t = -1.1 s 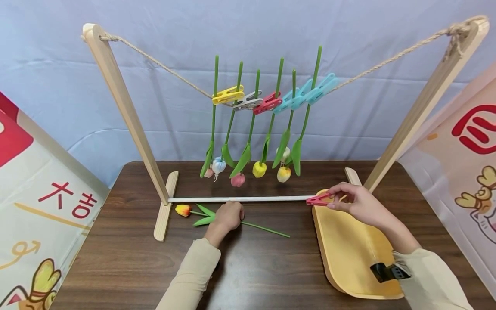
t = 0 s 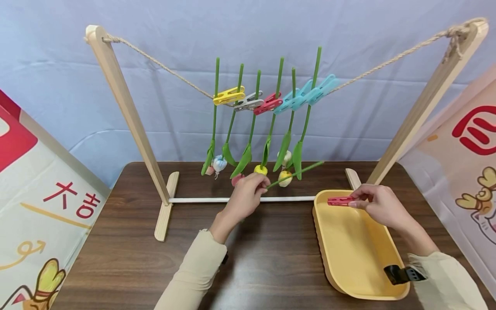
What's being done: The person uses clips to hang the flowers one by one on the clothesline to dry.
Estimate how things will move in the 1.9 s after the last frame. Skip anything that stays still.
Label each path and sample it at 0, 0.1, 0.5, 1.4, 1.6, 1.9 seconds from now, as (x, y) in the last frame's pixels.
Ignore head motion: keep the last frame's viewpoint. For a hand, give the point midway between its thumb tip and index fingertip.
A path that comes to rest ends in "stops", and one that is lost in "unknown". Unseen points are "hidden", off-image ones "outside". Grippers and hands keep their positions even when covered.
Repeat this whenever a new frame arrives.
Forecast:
pinkish-red clothespin: (340, 201) (340, 202) (341, 201) (355, 120) (354, 101) hidden
orange-yellow tulip with green stem: (256, 192) (265, 184) (297, 158) (310, 137) (311, 135) hidden
left hand: (273, 187) (279, 181) (306, 155) (319, 135) (319, 134) unknown
right hand: (355, 201) (355, 202) (356, 201) (376, 120) (377, 96) unknown

